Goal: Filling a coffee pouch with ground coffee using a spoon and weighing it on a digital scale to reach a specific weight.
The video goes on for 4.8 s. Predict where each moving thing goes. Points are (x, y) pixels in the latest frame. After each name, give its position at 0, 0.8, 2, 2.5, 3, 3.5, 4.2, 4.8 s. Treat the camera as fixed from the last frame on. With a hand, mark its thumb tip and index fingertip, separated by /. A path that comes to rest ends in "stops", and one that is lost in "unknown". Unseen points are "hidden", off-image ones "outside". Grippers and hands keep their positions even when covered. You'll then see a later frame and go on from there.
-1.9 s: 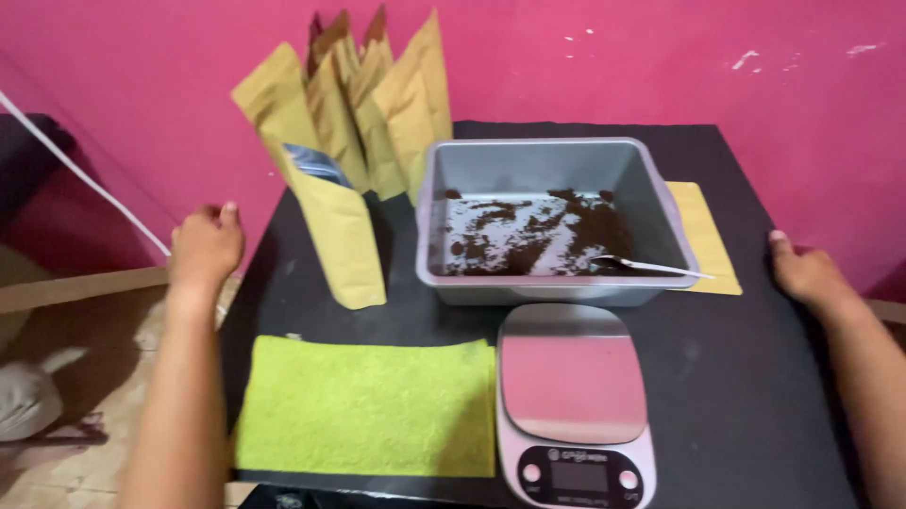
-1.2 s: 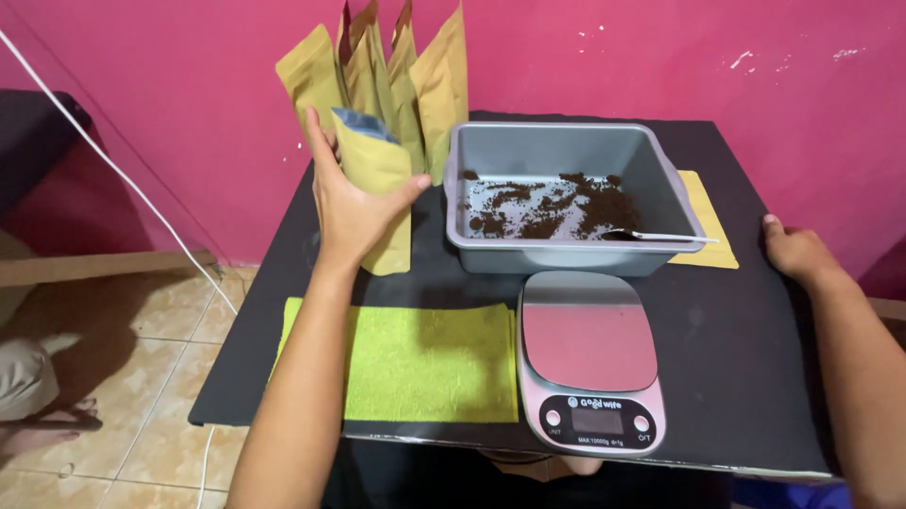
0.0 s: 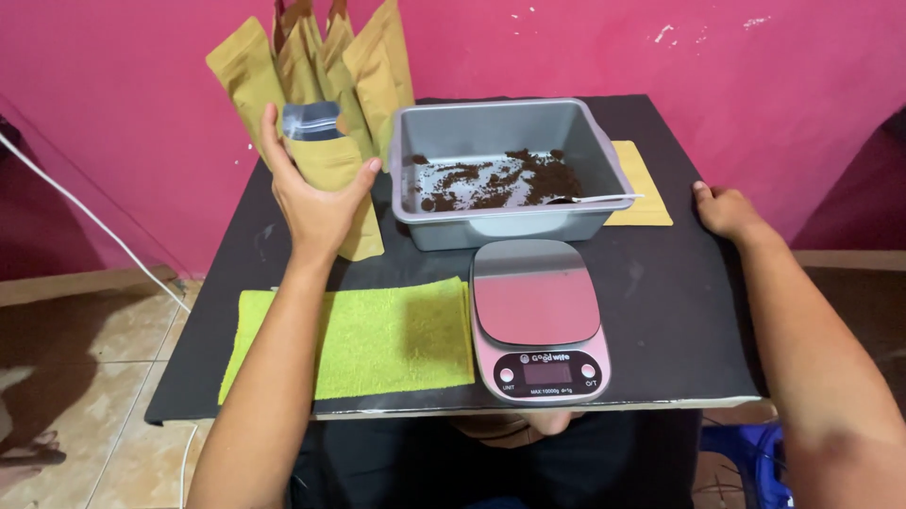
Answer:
open kraft paper pouch with foil lining: (337, 177) (337, 195) (354, 191) (351, 197) (360, 217) stops
white plastic spoon: (592, 199) (559, 198) hidden (520, 231) (520, 231) (518, 230) (557, 134) (580, 146)
left hand: (375, 159)/(271, 105) (383, 200)/(350, 115) (408, 206)/(370, 121) (404, 207)/(362, 120) (410, 234)/(387, 144) (405, 233)/(381, 137) (409, 233)/(381, 138) (408, 236)/(386, 144)
right hand: (696, 181)/(703, 199) (553, 186)/(565, 190) (599, 172)/(640, 146) (607, 166)/(622, 140) (612, 183)/(625, 149) (547, 230)/(538, 221) (600, 125)/(596, 135) (622, 160)/(629, 167)

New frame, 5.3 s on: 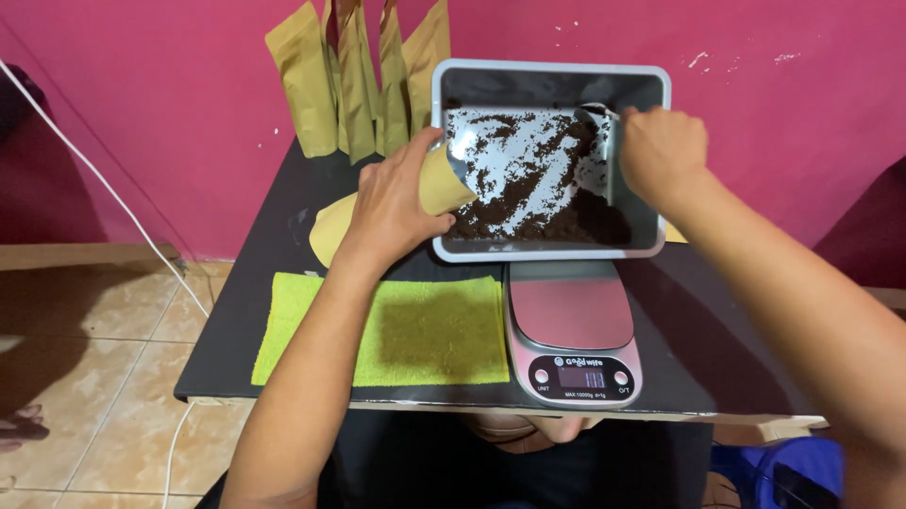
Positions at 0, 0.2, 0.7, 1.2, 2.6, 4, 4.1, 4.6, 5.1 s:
white plastic spoon: (612, 115) (602, 166) (595, 158) (538, 124) (537, 147) (636, 188) (645, 206) (566, 224) (510, 221)
left hand: (450, 224)/(442, 131) (451, 222)/(441, 131) (448, 226)/(442, 132) (450, 225)/(445, 133) (447, 223)/(442, 153) stops
right hand: (638, 131)/(636, 128) (628, 185)/(622, 177) (600, 173)/(592, 165) (559, 141)/(553, 142) (567, 155)/(559, 150) (674, 203)/(682, 207) (677, 208)/(687, 214) (579, 217)/(576, 219) (521, 217)/(516, 215)

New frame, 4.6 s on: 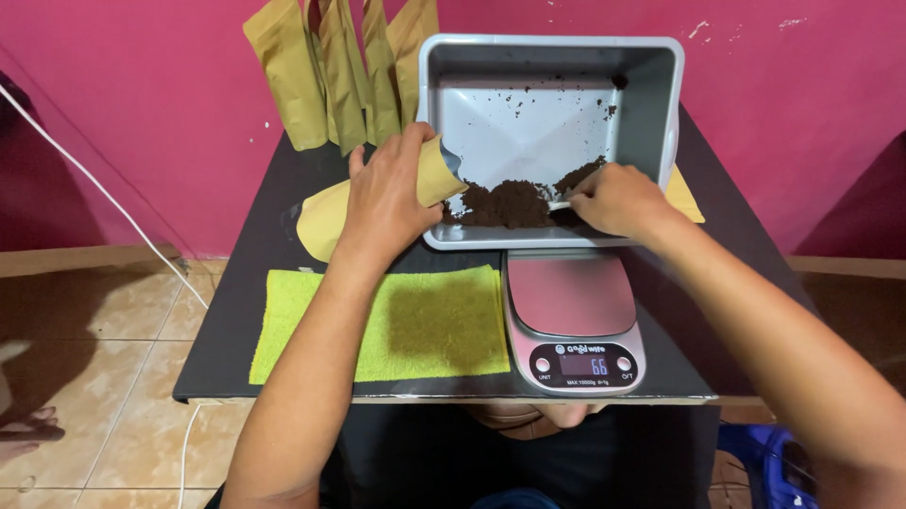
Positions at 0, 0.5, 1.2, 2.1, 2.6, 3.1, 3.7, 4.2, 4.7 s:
open kraft paper pouch with foil lining: (382, 198) (384, 193) (405, 162) (421, 162) (425, 146) (439, 134) (428, 164) (426, 189) (423, 183)
white plastic spoon: (559, 205) (501, 204) (551, 161) (559, 157) (560, 170) (568, 182) stops
left hand: (433, 212)/(431, 139) (436, 211)/(431, 137) (450, 178)/(421, 105) (465, 200)/(445, 96) (463, 165)/(444, 100) (504, 140)/(446, 84) (475, 179)/(447, 119) (458, 205)/(460, 117) (470, 209)/(457, 140)
right hand: (573, 197)/(571, 199) (515, 199)/(509, 198) (571, 157)/(560, 163) (578, 155)/(567, 160) (585, 161)/(600, 186) (598, 171)/(582, 194) (583, 173)/(576, 183) stops

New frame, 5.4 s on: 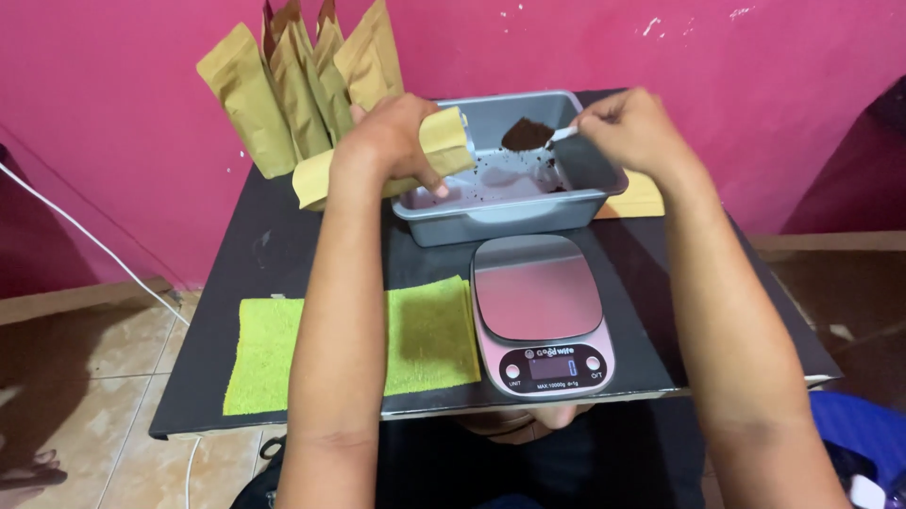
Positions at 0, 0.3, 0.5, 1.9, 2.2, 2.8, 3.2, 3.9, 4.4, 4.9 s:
open kraft paper pouch with foil lining: (388, 158) (391, 158) (389, 155) (392, 154) (379, 147) (356, 146) (342, 146) (370, 157) (365, 163) (364, 164)
white plastic spoon: (562, 133) (544, 122) (527, 122) hidden (572, 124) (500, 187) (592, 168) hidden hidden hidden
left hand: (444, 201)/(440, 148) (447, 196)/(434, 141) (447, 194)/(432, 147) (436, 170)/(424, 98) (423, 134)/(383, 110) unknown
right hand: (588, 121)/(571, 127) (572, 108)/(553, 121) (552, 106)/(540, 125) unknown

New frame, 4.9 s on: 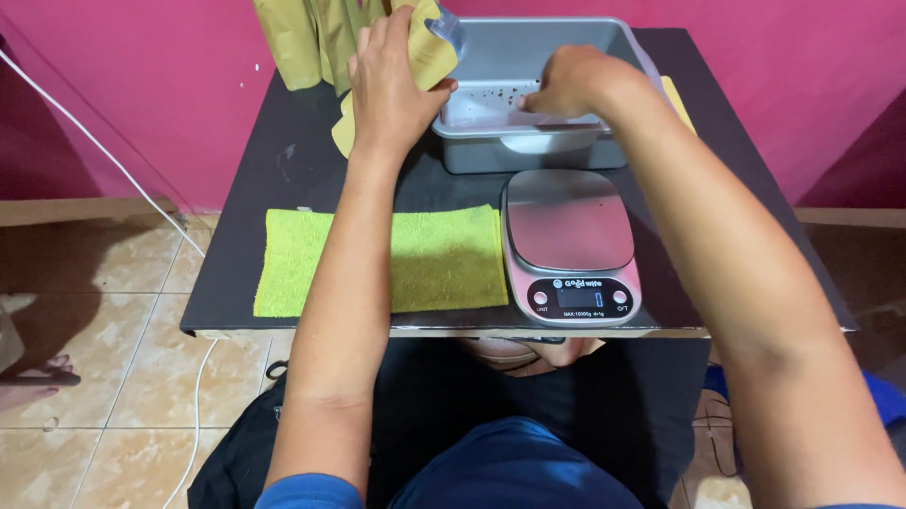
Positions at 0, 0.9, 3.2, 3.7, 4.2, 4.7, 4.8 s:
left hand: (452, 81)/(413, 10) (449, 83)/(410, 20) (447, 93)/(421, 30) (448, 93)/(419, 14) stops
right hand: (520, 103)/(549, 100) (494, 361)/(508, 323) unknown

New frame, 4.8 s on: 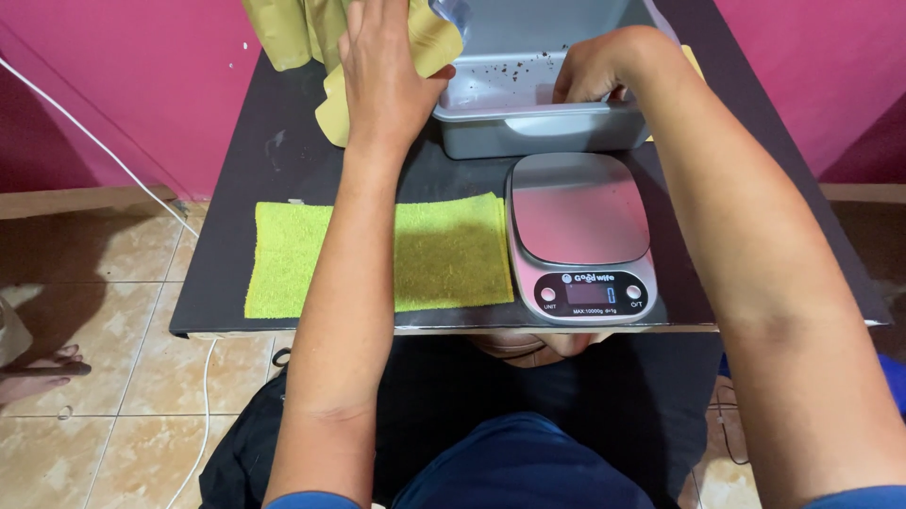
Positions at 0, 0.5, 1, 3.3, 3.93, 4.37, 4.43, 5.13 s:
white plastic spoon: hidden (559, 102) hidden (522, 4) (465, 18) (541, 45) (552, 48) (649, 82)
left hand: (453, 72)/outside (449, 74)/outside (429, 87)/outside (444, 83)/outside (448, 75)/outside (450, 63)/outside (450, 62)/outside (446, 83)/outside
right hand: (568, 123)/(559, 124) (565, 95)/(559, 98) (558, 100)/(548, 101) outside (477, 3)/(473, 5) unknown

